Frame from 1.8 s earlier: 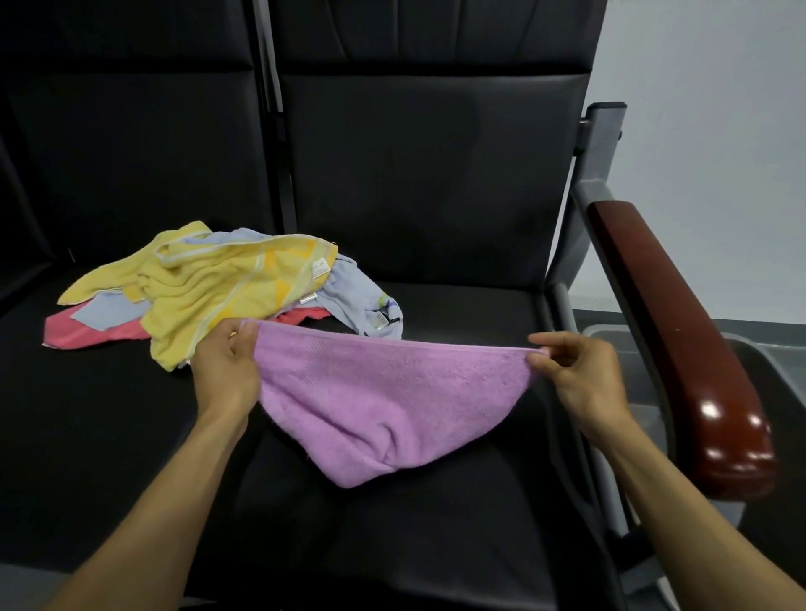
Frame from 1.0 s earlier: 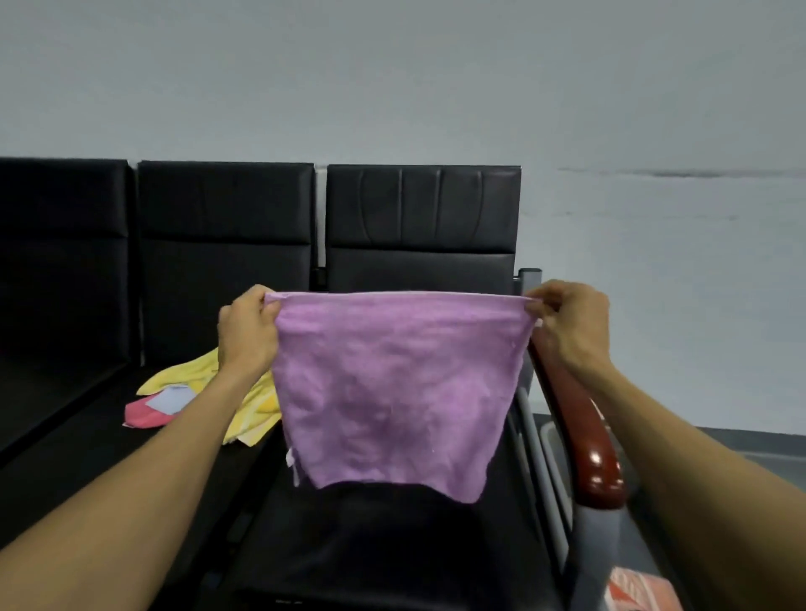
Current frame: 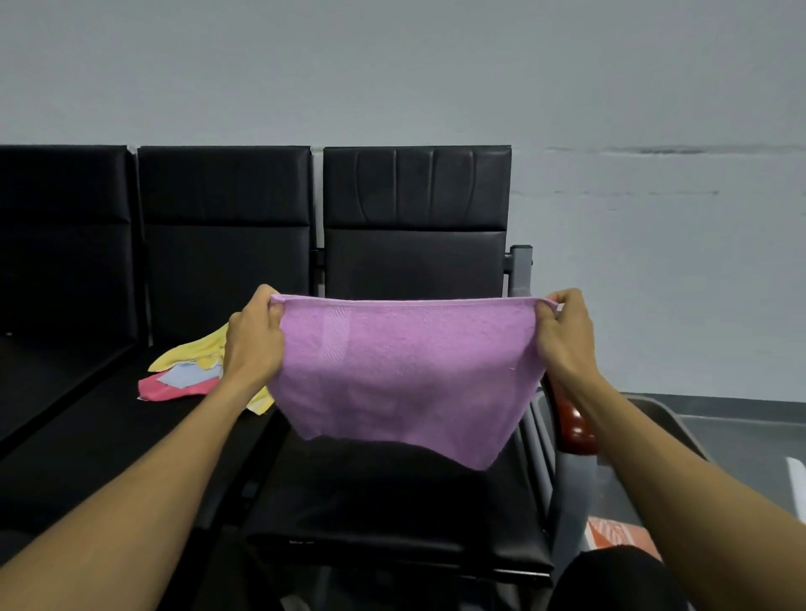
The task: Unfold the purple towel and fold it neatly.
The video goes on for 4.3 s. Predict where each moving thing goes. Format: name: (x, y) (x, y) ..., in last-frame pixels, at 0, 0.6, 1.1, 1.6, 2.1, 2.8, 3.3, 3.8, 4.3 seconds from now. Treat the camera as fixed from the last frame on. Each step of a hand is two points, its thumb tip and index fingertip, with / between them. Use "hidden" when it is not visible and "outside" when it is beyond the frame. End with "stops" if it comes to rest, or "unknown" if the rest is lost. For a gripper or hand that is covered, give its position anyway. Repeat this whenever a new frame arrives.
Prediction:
purple towel: (407, 374) (407, 474) (407, 482) (407, 492) (407, 492) (408, 497) (407, 501) (393, 503) (390, 499)
left hand: (272, 299)/(281, 310) (301, 378)/(304, 382) (333, 387)/(333, 403) (394, 410)/(391, 418) (401, 410)/(400, 418) (400, 427)/(399, 422) (403, 419)/(400, 420) (354, 420)/(356, 421) (351, 415)/(354, 416)
right hand: (546, 300)/(544, 304) (504, 372)/(505, 373) (471, 389)/(470, 394) (411, 407)/(413, 412) (407, 408)/(404, 408) (419, 429)/(409, 415) (420, 431)/(416, 429) (430, 427)/(436, 427) (427, 422)/(427, 406)

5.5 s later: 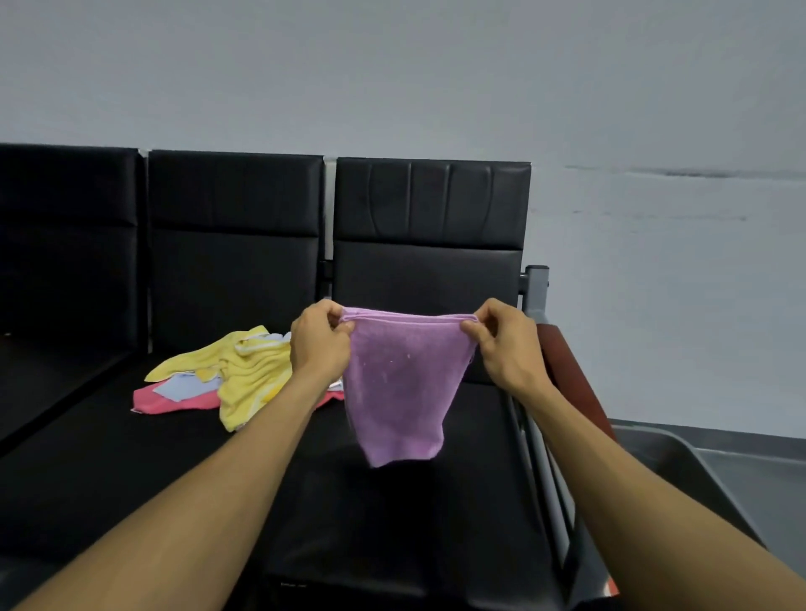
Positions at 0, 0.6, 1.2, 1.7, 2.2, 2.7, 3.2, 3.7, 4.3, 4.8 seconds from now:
purple towel: (403, 382) (410, 510) (403, 543) (401, 534) (396, 561) (395, 558) (400, 546) (404, 519) (399, 509) (400, 509)
left hand: (346, 321)/(349, 319) (356, 377)/(366, 388) (371, 424)/(373, 435) (365, 402)/(376, 433) (373, 474)/(365, 450) (365, 462)/(378, 451) (370, 469)/(385, 458) (371, 476)/(382, 454) (390, 477)/(390, 448) (388, 487)/(378, 464)
right hand: (465, 317)/(471, 330) (473, 374)/(474, 388) (454, 425)/(456, 436) (445, 409)/(450, 438) (437, 495)/(440, 467) (441, 481)/(426, 459) (441, 471)/(431, 456) (438, 482)/(431, 460) (398, 477)/(397, 457) (400, 495)/(405, 479)

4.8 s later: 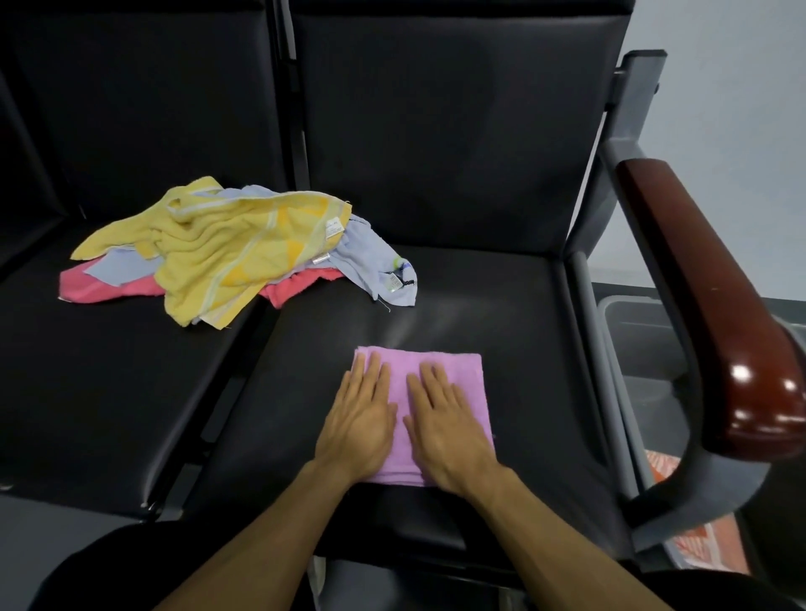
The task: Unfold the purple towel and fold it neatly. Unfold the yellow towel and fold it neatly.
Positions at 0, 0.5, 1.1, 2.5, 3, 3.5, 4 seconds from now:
purple towel: (413, 415) (474, 353) (479, 298) (488, 292) stops
yellow towel with white stripes: (229, 246) (229, 246) (229, 246) (226, 239) (236, 257) (265, 281) (392, 322)
left hand: (395, 402)/(383, 365) (461, 345)/(449, 305) (458, 303)/(449, 264) (180, 271)/(186, 275) (235, 298)/(239, 264) (246, 286)/(238, 262) (382, 298)/(381, 280)
right hand: (412, 412)/(419, 384) (470, 350)/(484, 316) (478, 286)/(490, 264) (235, 274)/(227, 281) (236, 268)/(249, 270) (307, 287)/(295, 293) (434, 289)/(416, 284)

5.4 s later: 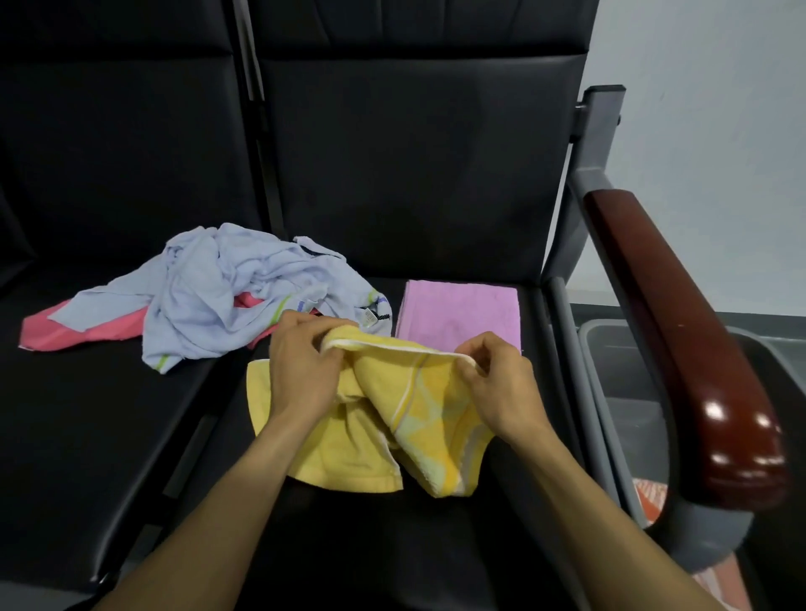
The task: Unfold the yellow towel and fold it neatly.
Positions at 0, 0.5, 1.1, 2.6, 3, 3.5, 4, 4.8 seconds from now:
yellow towel with white stripes: (375, 406) (377, 412) (399, 404) (412, 410) (413, 405) (411, 405) (409, 416) (404, 405)
left hand: (336, 341)/(353, 326) (374, 352)/(352, 376) (385, 378)/(391, 371) (417, 356)/(404, 363) (385, 373)/(407, 371) (396, 396)/(407, 355) (413, 363)/(406, 338) (389, 343)/(403, 351)
right hand: (466, 359)/(460, 357) (410, 363)/(420, 335) (462, 328)/(446, 332) (433, 339)/(421, 358) (425, 347)/(416, 357) (421, 356)/(422, 348) (418, 353)/(413, 360) (404, 355)/(412, 362)

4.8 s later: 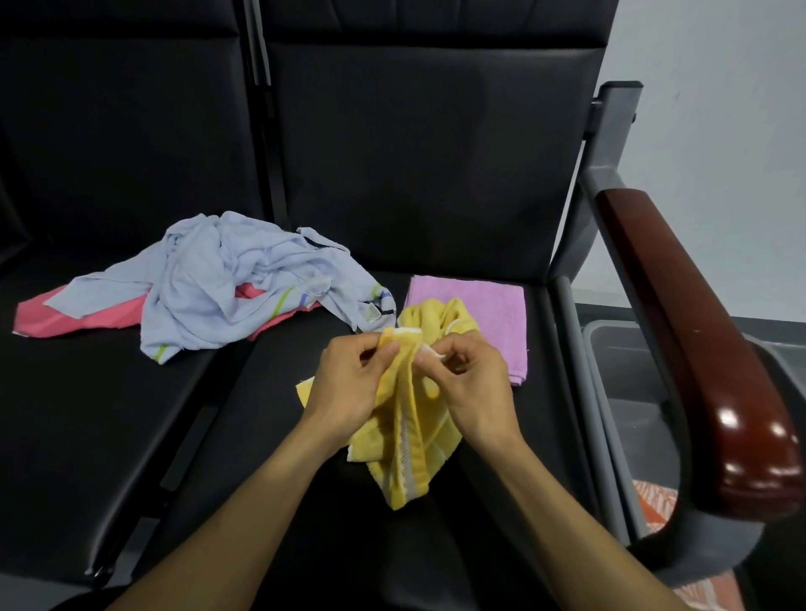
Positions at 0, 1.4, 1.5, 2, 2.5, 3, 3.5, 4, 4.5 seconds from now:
yellow towel with white stripes: (409, 403) (406, 402) (402, 403) (383, 413) (372, 415) (369, 411) (363, 414) stops
left hand: (395, 340)/(410, 348) (388, 342)/(400, 347) (379, 340)/(390, 347) (309, 342)/(319, 344) (270, 342)/(279, 345) (263, 342)/(272, 347) (251, 346)/(263, 348) (242, 345)/(250, 340) (241, 340)/(251, 343)
right hand: (411, 353)/(419, 360) (412, 358)/(457, 388) (416, 362)/(446, 388) (442, 378)/(488, 406) (522, 385)/(500, 374) (501, 366)/(493, 375) (487, 378)/(493, 387) (483, 396)/(500, 400) (502, 381)/(522, 382)

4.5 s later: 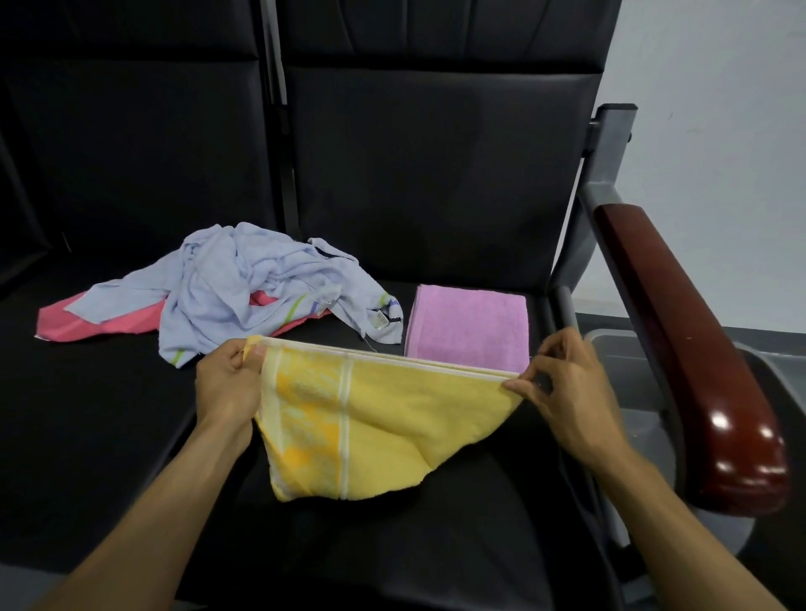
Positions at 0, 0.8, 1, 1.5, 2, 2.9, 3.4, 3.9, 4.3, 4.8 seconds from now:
yellow towel with white stripes: (371, 413) (382, 400) (386, 387) (379, 394) (393, 390) (404, 549) (409, 494) (415, 515) (413, 526) (413, 533)
left hand: (258, 344)/(268, 347) (256, 319)/(274, 329) (219, 288)/(237, 306) (39, 118)/(58, 146) (38, 99)/(60, 129) (214, 355)/(227, 376) (303, 331)/(310, 358) (391, 370)/(397, 372) (410, 383)/(407, 388) (429, 398)/(404, 399)
right hand: (506, 385)/(525, 386) (551, 342)/(545, 366) (590, 314)/(575, 317) (786, 126)/(778, 181) outside/(771, 167) (624, 356)/(610, 386) (536, 342)/(529, 369) (441, 377)/(438, 382) (418, 386)/(413, 392) (442, 379)/(410, 402)

